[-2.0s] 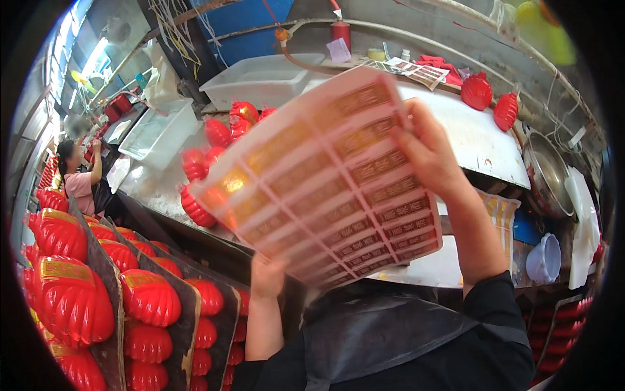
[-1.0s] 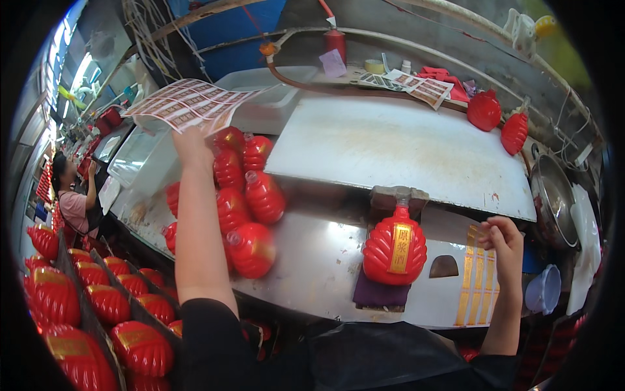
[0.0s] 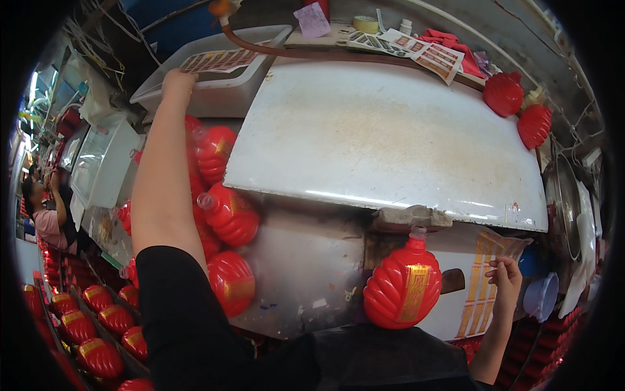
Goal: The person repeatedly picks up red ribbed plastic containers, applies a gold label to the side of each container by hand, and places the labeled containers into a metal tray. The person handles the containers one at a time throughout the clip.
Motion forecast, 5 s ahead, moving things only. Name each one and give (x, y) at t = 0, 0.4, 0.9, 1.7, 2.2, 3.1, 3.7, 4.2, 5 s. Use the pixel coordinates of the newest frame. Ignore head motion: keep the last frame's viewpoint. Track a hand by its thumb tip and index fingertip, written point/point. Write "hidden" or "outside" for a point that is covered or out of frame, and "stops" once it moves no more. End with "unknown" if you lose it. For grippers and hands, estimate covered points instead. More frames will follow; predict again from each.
printed decal sheet: (219, 62) (219, 63) (234, 55) (226, 78) stops
brown flat scraper: (452, 282) (452, 282) (452, 282) (462, 270) (450, 309) (427, 328) (428, 333) (430, 329) (430, 337)
left hand: (196, 75)/(194, 73) (181, 69)/(185, 64) (225, 54)/(225, 51) (390, 283)/(377, 242) (368, 289)/(369, 247) (405, 284)/(417, 255) (405, 298)/(394, 250) (404, 295)/(392, 251) (395, 292)/(391, 244)
right hand: (501, 261)/(497, 259) (493, 262)/(489, 260) (481, 279)/(484, 269) (467, 262)/(471, 250) (453, 280)/(446, 270) (406, 291)/(436, 242) (415, 292)/(426, 260) (418, 291)/(421, 260) (420, 299)/(433, 251)

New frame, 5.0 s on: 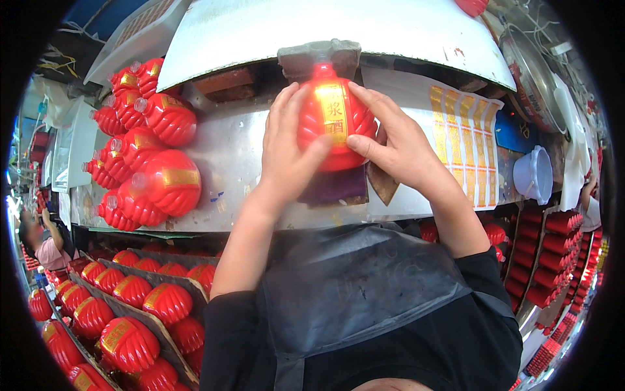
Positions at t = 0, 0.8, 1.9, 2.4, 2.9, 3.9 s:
brown flat scraper: (383, 182) (379, 180) (383, 175) (381, 178) (389, 170) (365, 84)
left hand: (325, 137)/(304, 86) (302, 128)/(301, 91) (319, 138)/(305, 94) (327, 140)/(307, 95) (324, 136)/(300, 85) (332, 138)/(319, 87)
right hand: (355, 137)/(355, 86) (347, 135)/(355, 82) (356, 132)/(354, 85) (350, 138)/(354, 84) (359, 119)/(358, 76) (372, 75)/(360, 68)

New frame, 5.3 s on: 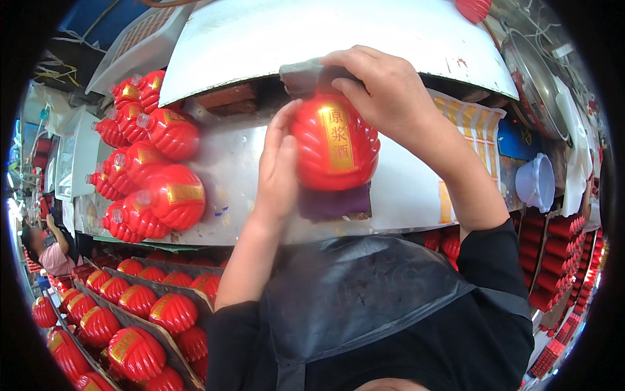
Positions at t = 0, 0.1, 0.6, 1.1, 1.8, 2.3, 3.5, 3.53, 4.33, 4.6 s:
red ribbed bottle: (334, 140) (333, 144) (334, 148) (337, 160) (320, 144) (326, 150) (192, 23) (191, 24) (203, 7) outside
red ribbed bottle: (473, 9) (473, 9) (473, 9) (473, 9) (473, 9) (473, 9) outside outside outside (535, 44)
brown flat scraper: (335, 80) (328, 108) (339, 187) (352, 132) (328, 211) (352, 118) (450, 14) (447, 7) (483, 13) hidden
left hand: (291, 135)/(295, 101) (289, 132)/(294, 102) (300, 111)/(309, 101) (337, 166)/(310, 94) (291, 88)/(291, 84) (298, 104)/(297, 95) outside outside outside outside
right hand: (339, 79)/(331, 62) (331, 102)/(313, 85) (358, 200)/(355, 198) (360, 133)/(340, 104) (347, 215)/(339, 211) (363, 114)/(360, 89) outside outside outside (565, 66)/(559, 69)

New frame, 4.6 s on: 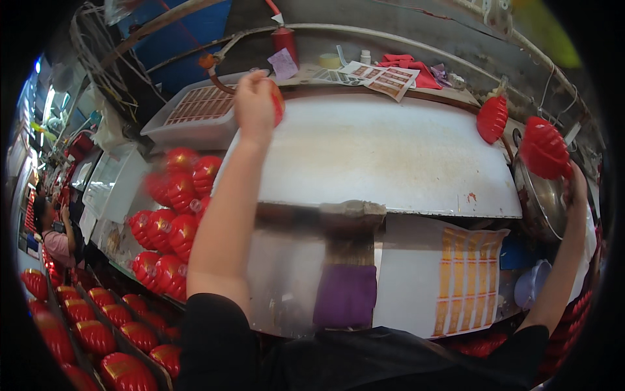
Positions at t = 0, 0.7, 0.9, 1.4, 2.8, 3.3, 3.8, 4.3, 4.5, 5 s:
red ribbed bottle: (270, 103) (267, 117) stops
red ribbed bottle: (545, 149) (547, 197) (548, 193) (561, 183) (354, 276) (350, 273) (349, 274) (351, 275) stops
brown flat scraper: hidden hidden hidden (570, 229) (439, 352) (425, 341) (408, 325) (384, 304) (388, 305) (390, 321)
gold label strip: (440, 318) (440, 318) (440, 318) (440, 318) (429, 324) (357, 258) (353, 272) (356, 270) stops
left hand: (262, 78)/(262, 72) (345, 284)/(350, 270) (342, 296)/(346, 282) (348, 305)/(354, 285) (348, 278)/(327, 231) (344, 257)/(330, 218) (349, 263)/(340, 228) (354, 282)/(354, 236) (353, 285)/(345, 234) (341, 283)/(333, 240)
right hand: (571, 160)/(565, 165) (554, 200)/(560, 196) (557, 199)/(559, 203) (579, 193)/(578, 195) (431, 324)/(429, 323) (370, 287)/(359, 275) (356, 313)/(361, 289) (369, 270)/(369, 239) (370, 273)/(371, 237) (369, 289)/(378, 243)

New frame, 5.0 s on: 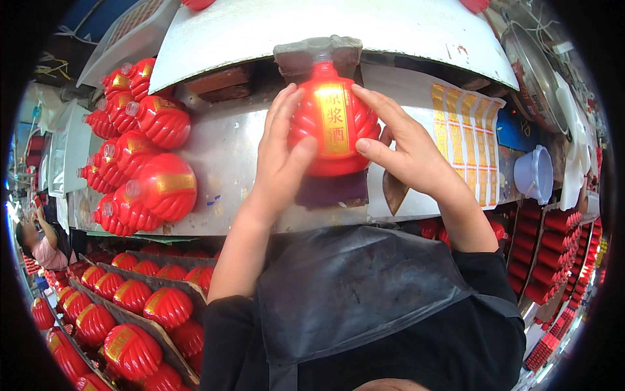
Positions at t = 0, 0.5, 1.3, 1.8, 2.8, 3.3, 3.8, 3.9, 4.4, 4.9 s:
brown flat scraper: (394, 189) (387, 189) (386, 187) (384, 188) (395, 152) (337, 106) (349, 155) (347, 177) (347, 68) (325, 108)
gold label strip: (334, 119) (335, 119) (330, 120) (332, 120) (335, 125) (334, 130) (331, 120) (331, 120) (333, 123) (336, 132)
left hand: (319, 142)/(299, 92) (324, 142)/(302, 92) (314, 138)/(299, 89) (320, 141)/(301, 85) (329, 139)/(322, 84) (320, 131)/(301, 75) (313, 128)/(299, 86) (314, 129)/(299, 86) (299, 120)/(298, 81) (286, 108)/(296, 83)
right hand: (358, 147)/(358, 87) (354, 147)/(358, 85) (354, 137)/(355, 85) (352, 138)/(358, 83) (364, 90)/(351, 70) (346, 115)/(336, 105) (362, 168)/(355, 163) (360, 187)/(353, 182) (340, 82)/(338, 56) (334, 119)/(328, 112)

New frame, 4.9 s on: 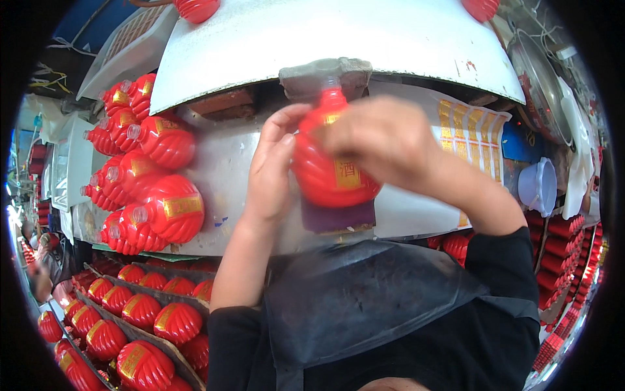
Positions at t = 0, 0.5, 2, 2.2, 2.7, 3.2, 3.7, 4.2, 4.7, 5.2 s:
red ribbed bottle: (337, 153) (342, 168) (326, 154) (333, 161) (334, 161) (339, 165) (340, 171) (213, 4) outside outside
brown flat scraper: (334, 139) (358, 103) (361, 178) (367, 113) (326, 170) (380, 132) (386, 127) (482, 126) (492, 10) (494, 12)
gold label strip: (344, 156) (346, 175) (325, 145) (338, 164) (332, 141) (355, 165) (356, 178) outside outside outside
left hand: (293, 135)/(302, 106) (308, 133)/(315, 112) (295, 96)/(293, 89) (305, 103)/(302, 88) (304, 108)/(302, 96) (317, 121)/(307, 106) (324, 131)/(317, 107) outside outside outside
right hand: (343, 149)/(336, 143) (364, 105)/(358, 78) (360, 180)/(360, 163) (370, 121)/(374, 96) (352, 176)/(346, 172) (378, 133)/(381, 109) (395, 117)/(396, 93) (476, 91)/(468, 102) outside outside

